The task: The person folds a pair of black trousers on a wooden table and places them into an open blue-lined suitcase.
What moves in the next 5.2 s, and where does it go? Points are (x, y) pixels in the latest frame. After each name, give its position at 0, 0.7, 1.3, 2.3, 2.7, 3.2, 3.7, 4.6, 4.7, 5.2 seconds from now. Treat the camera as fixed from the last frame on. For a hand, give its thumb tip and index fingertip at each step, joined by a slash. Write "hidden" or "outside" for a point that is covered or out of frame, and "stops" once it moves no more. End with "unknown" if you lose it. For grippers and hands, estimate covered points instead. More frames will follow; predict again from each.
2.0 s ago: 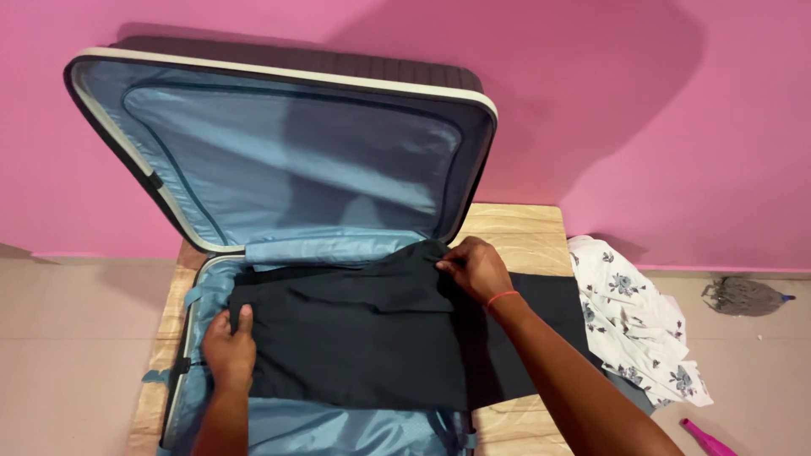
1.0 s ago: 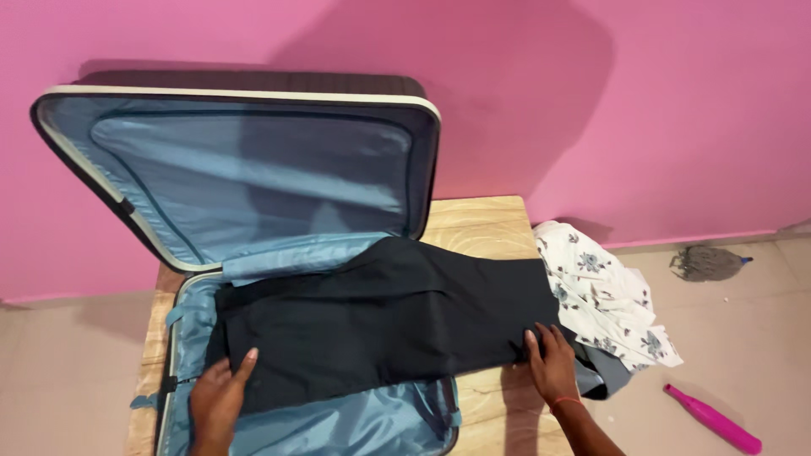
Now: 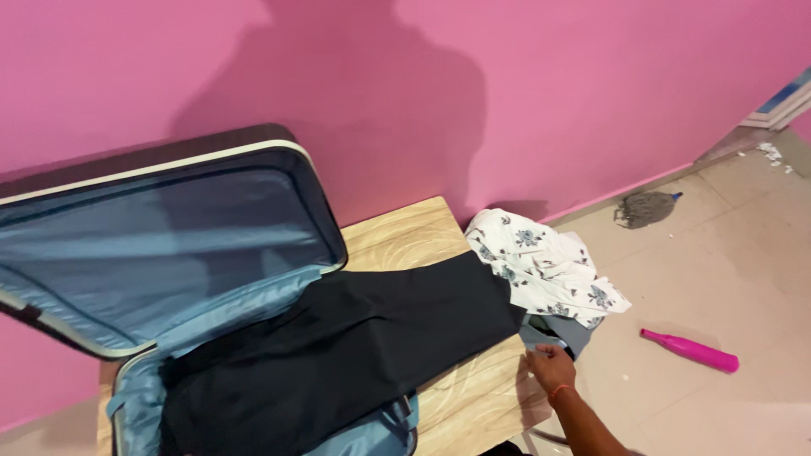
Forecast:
black trousers: (361, 345) (370, 349) (388, 342) (392, 337) (395, 337) (392, 337) (388, 345) (368, 352) (366, 355) (374, 347)
right hand: (528, 348)/(536, 347) (535, 313)/(523, 335) (566, 294)/(550, 288) (582, 258)/(566, 253) (592, 261)/(576, 255) (582, 279)/(569, 271) (584, 268)/(566, 261) (519, 304)/(516, 295) (549, 288)/(540, 283) (562, 261)/(563, 256)

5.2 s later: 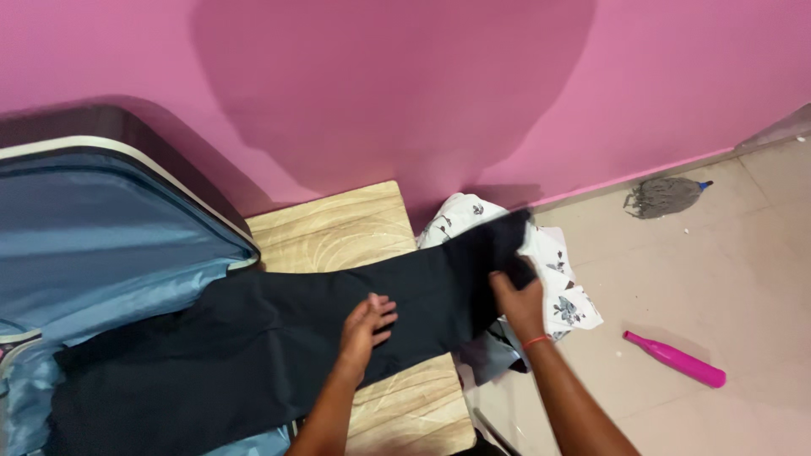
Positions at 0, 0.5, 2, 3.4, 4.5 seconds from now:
black trousers: (279, 348) (269, 354) (265, 356) (266, 356) (258, 369)
left hand: (375, 300)/(386, 300) (375, 316)/(358, 294) (369, 361)/(366, 318) (371, 345)/(364, 306) (262, 430)/(241, 405)
right hand: (493, 277)/(498, 271) (405, 359)/(398, 328) (454, 332)/(451, 341) (448, 305)/(445, 325) (316, 320)/(320, 315)

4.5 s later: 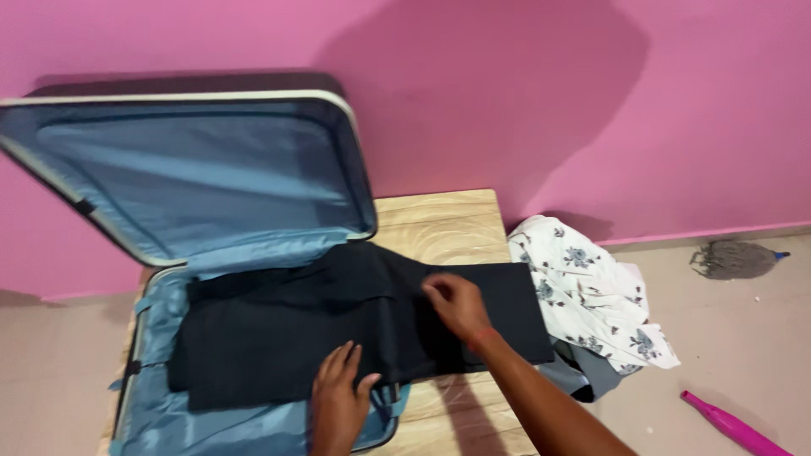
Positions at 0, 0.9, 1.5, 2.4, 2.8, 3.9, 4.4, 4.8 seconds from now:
black trousers: (374, 319) (339, 318) (360, 317) (389, 307) (416, 308) (432, 311) (412, 310) (376, 322)
left hand: (374, 372)/(356, 347) (287, 349)/(272, 342) (228, 342)/(196, 345) (230, 303)/(218, 289) (242, 326)/(229, 314) (536, 350)/(520, 307) (459, 292)/(477, 297) (430, 319)/(423, 310)
right hand: (429, 288)/(430, 285) (352, 256)/(363, 240) (462, 282)/(478, 279) (597, 296)/(597, 289) (622, 313)/(613, 309) (606, 304)/(598, 297) (526, 296)/(534, 288) (451, 359)/(448, 327)

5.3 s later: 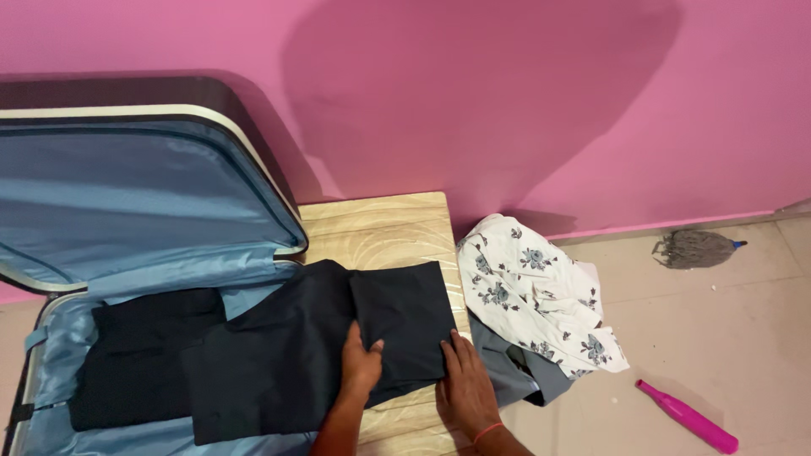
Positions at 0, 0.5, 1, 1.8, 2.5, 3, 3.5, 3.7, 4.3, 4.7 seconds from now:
black trousers: (323, 348) (320, 351) (321, 353) (318, 351) (322, 349) (328, 347) (364, 329) (381, 323) (367, 330) (359, 330)
left hand: (383, 340)/(364, 317) (400, 373)/(382, 314) (395, 380)/(381, 319) (396, 371)/(378, 315) (236, 357)/(183, 343) (235, 353)/(203, 349) (242, 317)/(238, 294) (270, 305)/(258, 283) (268, 311)/(259, 292) (262, 312)/(258, 294)
right hand: (442, 382)/(443, 342) (440, 382)/(447, 342) (458, 381)/(458, 377) (425, 330)/(440, 308) (414, 326)/(423, 299) (416, 330)/(426, 301) (486, 298)/(490, 267) (490, 301)/(504, 273) (421, 334)/(431, 314) (453, 309)/(455, 289)

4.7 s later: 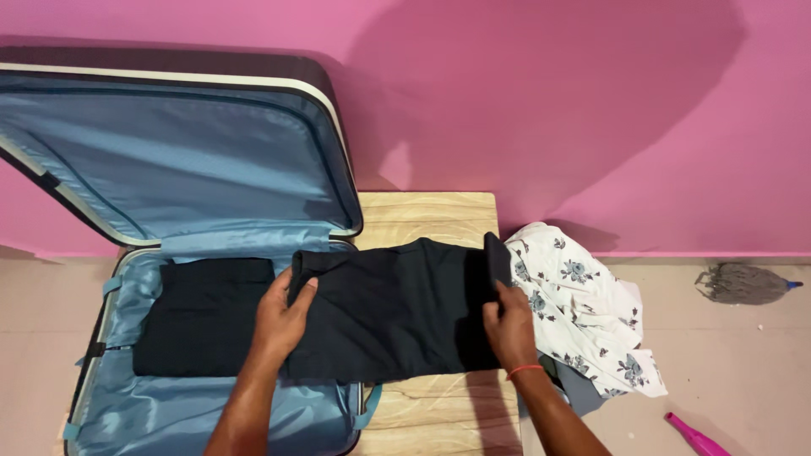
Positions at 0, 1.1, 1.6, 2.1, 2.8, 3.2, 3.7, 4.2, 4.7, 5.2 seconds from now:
black trousers: (399, 310) (407, 311) (410, 310) (410, 311) (408, 312) (403, 313) (406, 313) (436, 310) (458, 307) (451, 316)
left hand: (314, 280)/(311, 264) (331, 317)/(304, 261) (331, 314)/(305, 260) (328, 313)/(301, 259) (321, 299)/(301, 263) (310, 291)/(306, 269) (310, 292)/(311, 270) (385, 300)/(355, 254) (454, 361)/(429, 325) (429, 379)/(402, 366)
right hand: (491, 303)/(494, 285) (456, 306)/(462, 282) (429, 341)/(439, 299) (422, 327)/(439, 303) (428, 304)/(435, 280) (413, 343)/(419, 303) (422, 359)/(430, 329) (447, 308)/(434, 303) (500, 315)/(497, 314) (495, 324)/(507, 315)

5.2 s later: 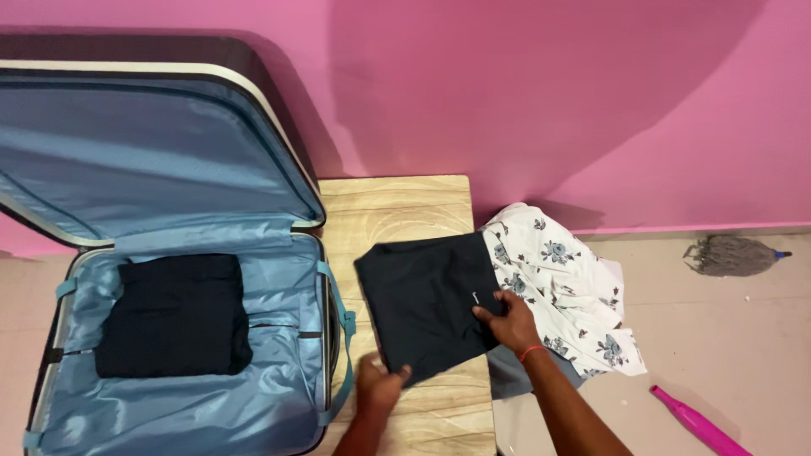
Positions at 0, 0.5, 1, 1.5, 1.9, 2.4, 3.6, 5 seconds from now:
black trousers: (431, 304) (421, 305) (428, 304) (437, 315) (440, 317) (440, 315) (436, 316) (440, 366)
left hand: (409, 368)/(383, 355) (391, 368)/(373, 340) (375, 354)/(362, 337) (400, 331)/(378, 326) (405, 299)/(384, 290) (412, 277)/(389, 266) (386, 360)/(375, 361) (371, 390)/(372, 378)
right hand: (475, 312)/(488, 303) (471, 285)/(489, 280) (476, 299)/(486, 298) (477, 285)/(484, 280) (476, 289)/(485, 278) (478, 288)/(484, 281) (493, 341)/(501, 351) (488, 371)/(489, 348)

